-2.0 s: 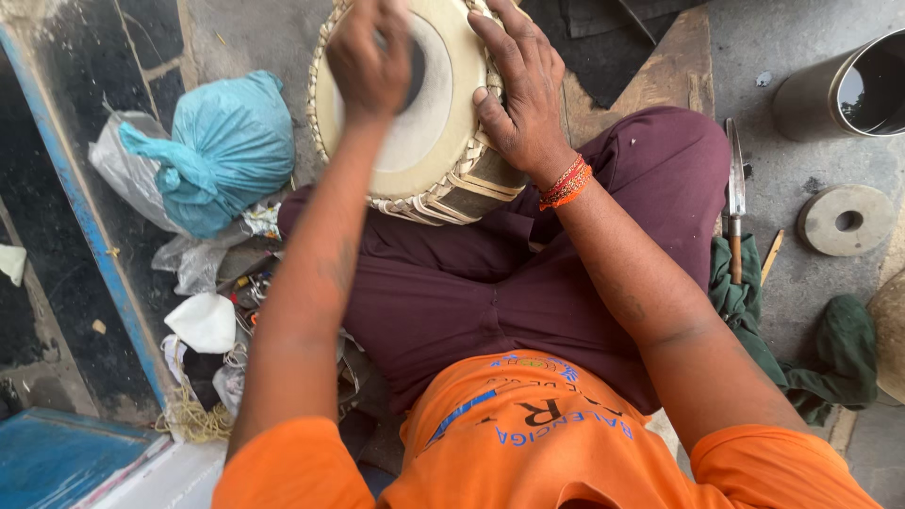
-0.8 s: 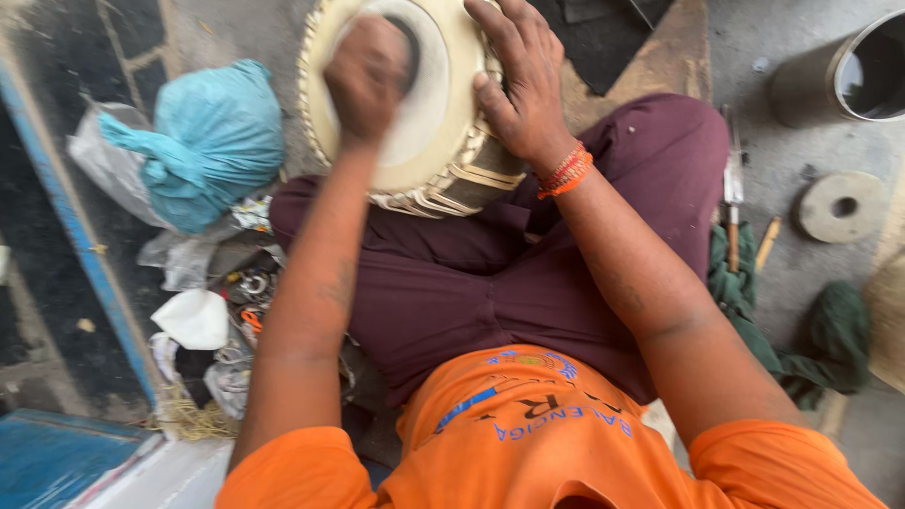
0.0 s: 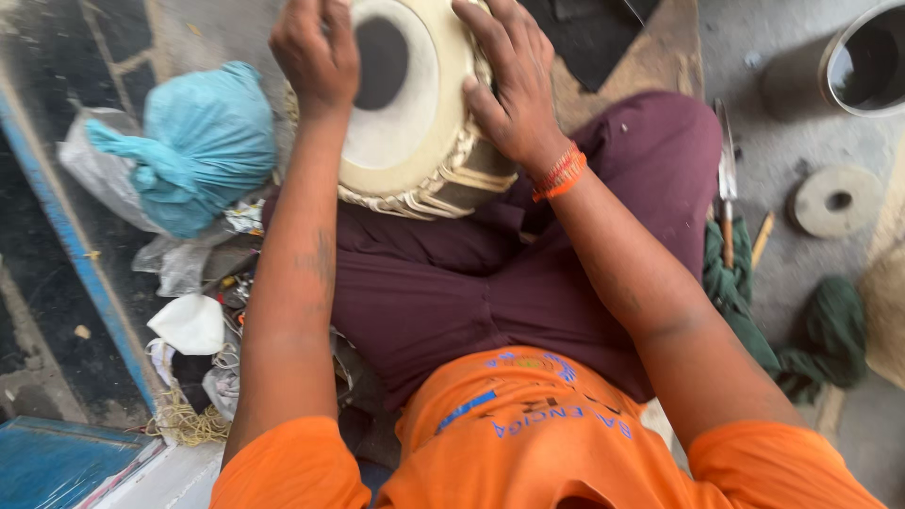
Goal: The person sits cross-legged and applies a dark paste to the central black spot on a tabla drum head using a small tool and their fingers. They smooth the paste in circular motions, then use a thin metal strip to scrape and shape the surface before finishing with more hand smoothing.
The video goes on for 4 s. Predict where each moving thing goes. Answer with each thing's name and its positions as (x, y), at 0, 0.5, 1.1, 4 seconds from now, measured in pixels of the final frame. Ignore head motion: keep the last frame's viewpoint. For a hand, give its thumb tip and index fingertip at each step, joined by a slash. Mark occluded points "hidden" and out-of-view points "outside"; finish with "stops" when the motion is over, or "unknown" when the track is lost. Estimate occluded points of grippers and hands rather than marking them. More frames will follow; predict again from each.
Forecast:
tabla drum: (393, 85) (400, 93) (404, 122) (404, 91)
left hand: (355, 2)/(356, 6) outside/(360, 4) (388, 13)/outside (350, 165)/(342, 107)
right hand: (470, 85)/(473, 9) (468, 91)/(474, 13) (471, 151)/(481, 84) outside

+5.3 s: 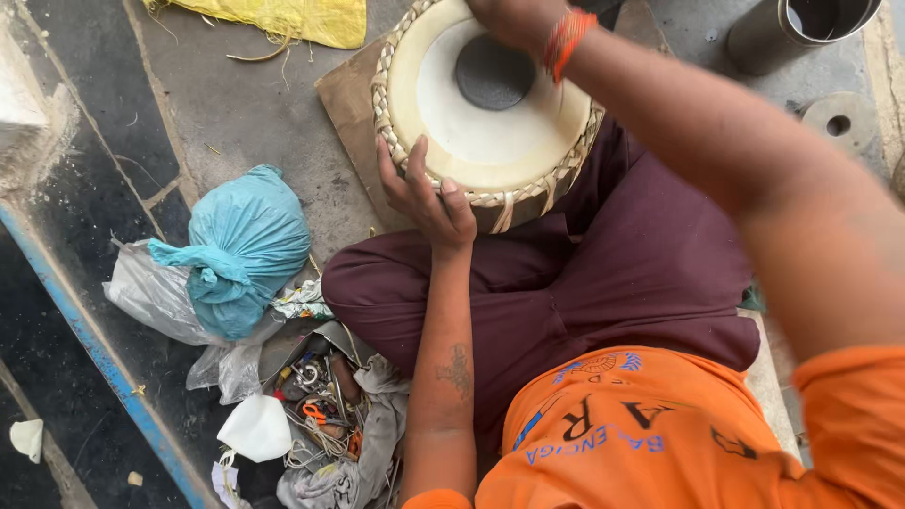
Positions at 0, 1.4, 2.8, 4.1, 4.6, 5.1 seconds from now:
tabla drum: (488, 99) (486, 96) (471, 86) (500, 96) (489, 96) (502, 99)
left hand: (439, 181)/(411, 139) (442, 180)/(414, 138) (432, 171)/(380, 129) (444, 175)/(400, 128) stops
right hand: (447, 33)/(461, 33) (433, 46)/(447, 51) unknown

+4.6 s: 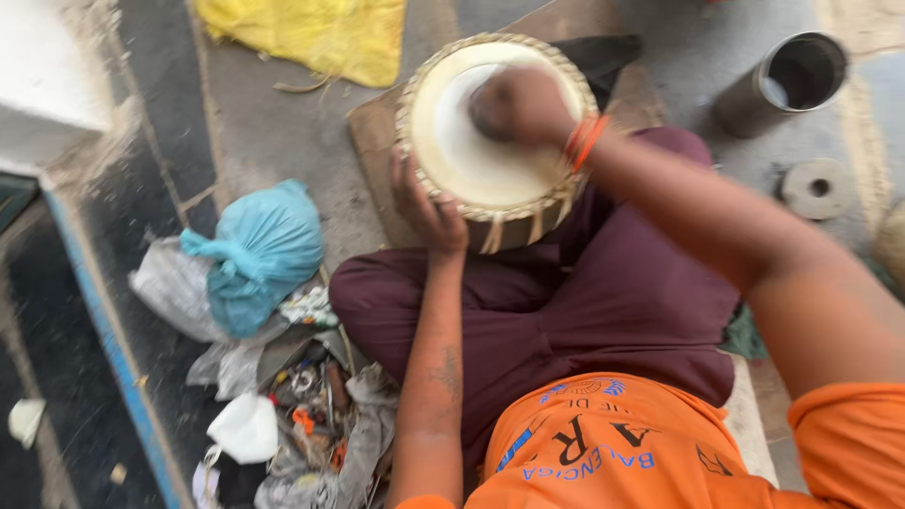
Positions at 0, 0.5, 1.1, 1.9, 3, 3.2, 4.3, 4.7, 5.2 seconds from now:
tabla drum: (492, 134) (503, 138) (490, 142) (500, 129) (486, 138) (491, 128) (517, 129) (499, 127) (492, 142)
right hand: (493, 94)/(500, 93) (493, 95)/(502, 108) (491, 96)/(502, 104) (470, 86)/(492, 90) (452, 128)/(470, 127) unknown

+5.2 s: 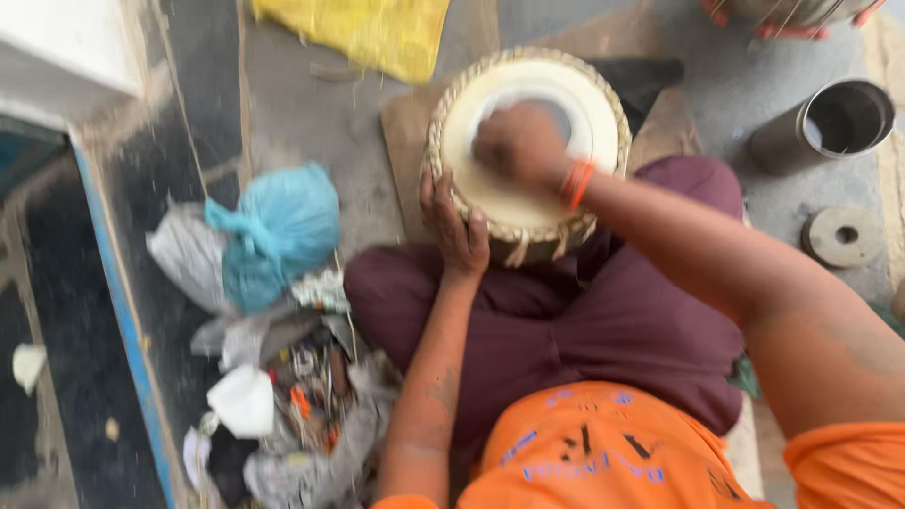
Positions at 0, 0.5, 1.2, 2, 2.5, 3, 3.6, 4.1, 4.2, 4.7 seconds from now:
tabla drum: (526, 153) (521, 144) (529, 129) (551, 111) (539, 136) (533, 144) (531, 140) (525, 138) (532, 136) (528, 123)
black polishing stone: hidden (673, 111) (645, 109) (662, 120) (659, 125) (666, 113) (635, 150) stops
black sheet holding paste: (639, 85) (639, 85) (639, 85) (639, 85) (639, 85) (639, 85) (635, 83) (632, 80) (632, 80) (607, 75)
thin curved metal strip: hidden (636, 65) (636, 65) (636, 65) (636, 65) (636, 65) (636, 65) (632, 107) (639, 110) (602, 123)
left hand: (474, 208)/(447, 168) (467, 224)/(430, 183) (548, 216)/(517, 166) (584, 135)/(577, 52) (589, 131)/(586, 41) (568, 136)/(532, 79) (567, 180)/(539, 118) (562, 175)/(533, 119) (565, 170)/(536, 116) (564, 161)/(536, 111)
right hand: (487, 129)/(486, 127) (692, 63)/(687, 96) (656, 53)/(642, 79) (632, 99)/(621, 89) (627, 106)/(616, 96) (658, 92)/(654, 99) (648, 101)/(649, 88) (678, 127)/(680, 122) (668, 116)/(670, 108) (616, 103)/(621, 92)

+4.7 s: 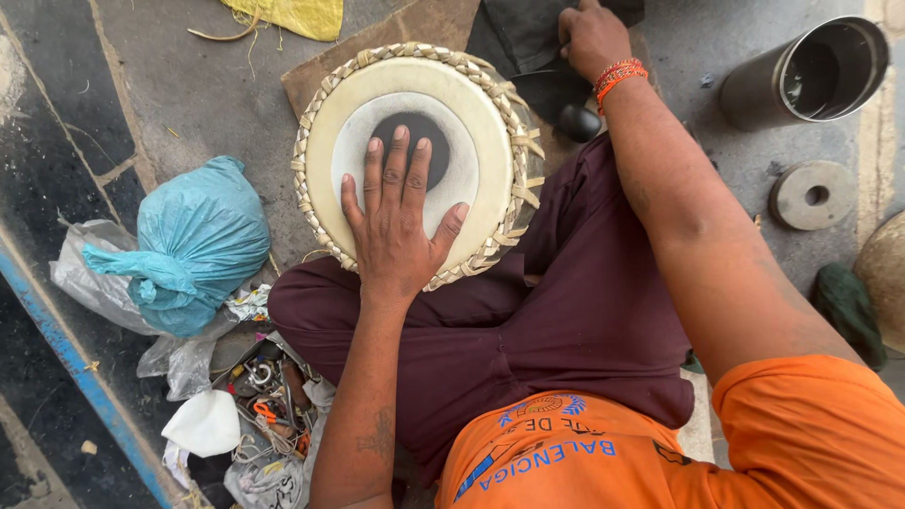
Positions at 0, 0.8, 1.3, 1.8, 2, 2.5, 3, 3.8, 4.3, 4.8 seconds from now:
tabla drum: (414, 163) (416, 171) (415, 184) (420, 182) (421, 180) (414, 183) (398, 167) (407, 176) (408, 178) (406, 171)
black sheet holding paste: (534, 35) (547, 47) (541, 80) stops
left hand: (466, 205)/(423, 144) (461, 210)/(422, 151) (459, 216)/(419, 159) (457, 218)/(418, 161) (455, 216)/(418, 162) (451, 215)/(414, 162) (444, 209)/(408, 157) stops
right hand: (563, 48)/(567, 35) (564, 61)/(553, 4) (570, 80)/(553, 29) (734, 50)/(738, 61) (796, 67)/(791, 80) (656, 34)/(656, 28) (579, 51)/(572, 27) (569, 58)/(562, 43) (573, 48)/(566, 35) (567, 54)/(551, 39)

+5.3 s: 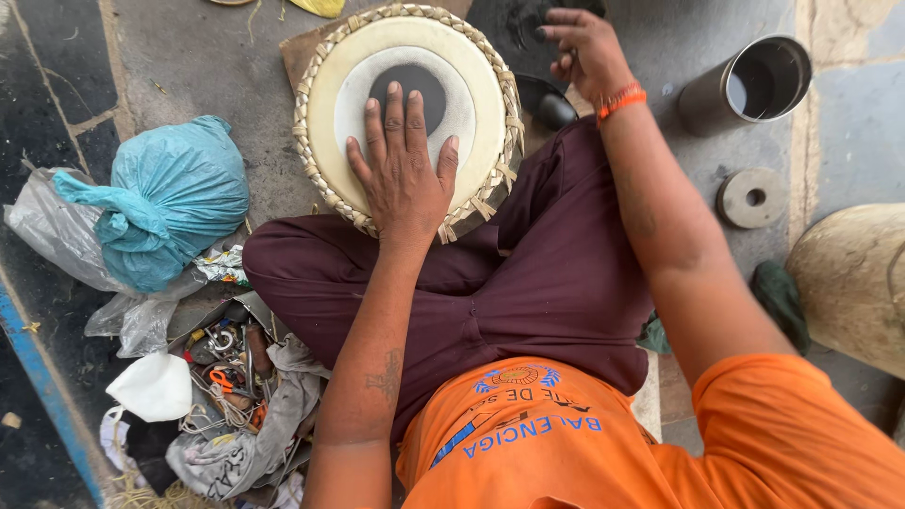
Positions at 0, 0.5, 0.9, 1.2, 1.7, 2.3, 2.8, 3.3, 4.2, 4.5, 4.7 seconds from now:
tabla drum: (407, 119) (423, 173) (417, 142) (421, 140) (441, 125) (436, 118) (448, 121) (440, 124) (426, 131) (466, 129) (464, 135)
left hand: (456, 141)/(415, 95) (471, 246)/(407, 189) (475, 160)/(446, 97) (408, 51)/(387, 23) (373, 62)/(379, 49) (373, 56)/(379, 41) (381, 54)/(387, 42) unknown
right hand: (553, 32)/(551, 16) (565, 130)/(556, 81) (492, 129)/(490, 64) (478, 115)/(452, 64) (424, 193)/(399, 110) (421, 206)/(410, 112) (422, 201)/(421, 102) (386, 186)/(376, 95) (467, 170)/(451, 94) (438, 206)/(431, 117) (414, 218)/(410, 121)

